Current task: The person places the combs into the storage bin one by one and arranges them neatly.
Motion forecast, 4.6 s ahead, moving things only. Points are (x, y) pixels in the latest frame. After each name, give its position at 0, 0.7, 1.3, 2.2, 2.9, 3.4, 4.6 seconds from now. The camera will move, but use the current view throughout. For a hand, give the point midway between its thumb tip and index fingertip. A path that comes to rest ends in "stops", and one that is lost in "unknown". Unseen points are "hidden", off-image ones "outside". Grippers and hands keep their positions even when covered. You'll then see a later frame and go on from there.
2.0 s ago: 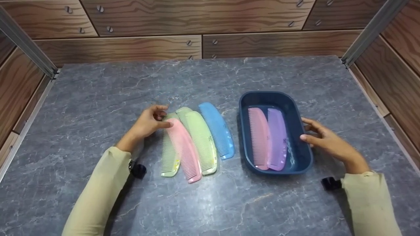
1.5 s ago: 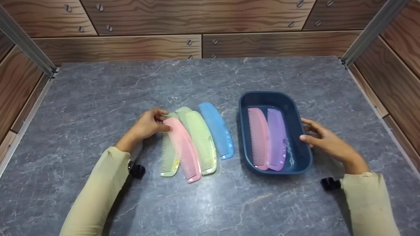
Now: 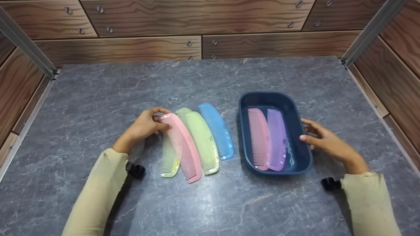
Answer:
light pink comb: (183, 146) (185, 143) (188, 136) (207, 130) (235, 120) (255, 120) (255, 127)
left hand: (178, 124) (181, 119) (183, 110) (203, 101) (228, 91) (248, 92) (257, 101)

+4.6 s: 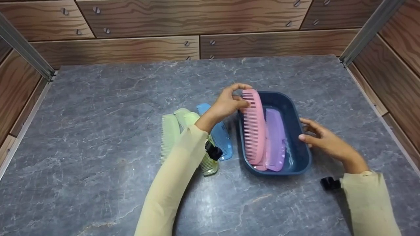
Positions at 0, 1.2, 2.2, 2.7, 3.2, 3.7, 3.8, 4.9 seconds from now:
light pink comb: (254, 127) (256, 137) stops
left hand: (255, 101) (250, 104) (276, 109) (282, 119) (284, 130) (282, 143) (281, 144) (280, 150)

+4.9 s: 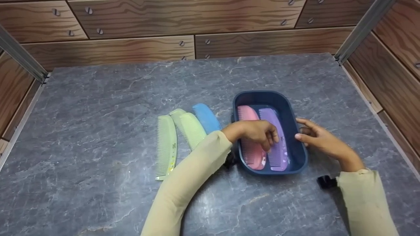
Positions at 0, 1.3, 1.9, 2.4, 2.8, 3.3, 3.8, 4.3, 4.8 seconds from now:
left hand: (277, 149) (265, 149) (261, 148) (261, 145) (263, 146) (265, 146) (269, 143) (266, 125) (237, 104)

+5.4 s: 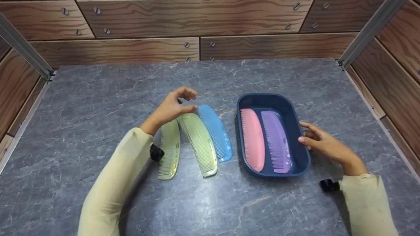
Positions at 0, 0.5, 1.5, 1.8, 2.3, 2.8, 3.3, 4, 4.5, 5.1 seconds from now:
left hand: (204, 105) (188, 111) (178, 122) (175, 126) (174, 127) (172, 128) (172, 126) (173, 128) (171, 129) (172, 132)

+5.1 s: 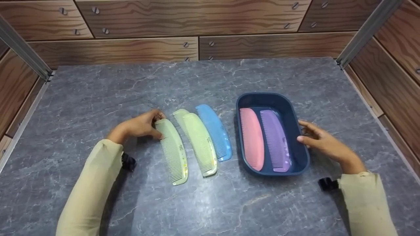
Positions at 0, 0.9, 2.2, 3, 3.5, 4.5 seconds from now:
light green comb: (174, 151) (175, 142) (186, 127) (220, 118) (243, 115) (277, 126)
left hand: (172, 131) (173, 121) (181, 103) (213, 93) (236, 89) (269, 100)

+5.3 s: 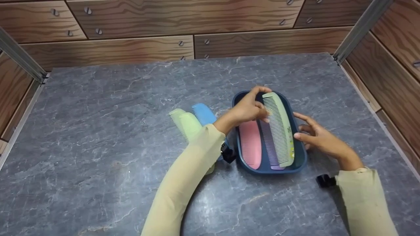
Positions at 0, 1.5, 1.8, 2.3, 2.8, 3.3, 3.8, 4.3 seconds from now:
light green comb: (280, 129) (270, 136) stops
left hand: (275, 106) (265, 99) (252, 93) (233, 91) (215, 96) (206, 103) (199, 111) (196, 117)

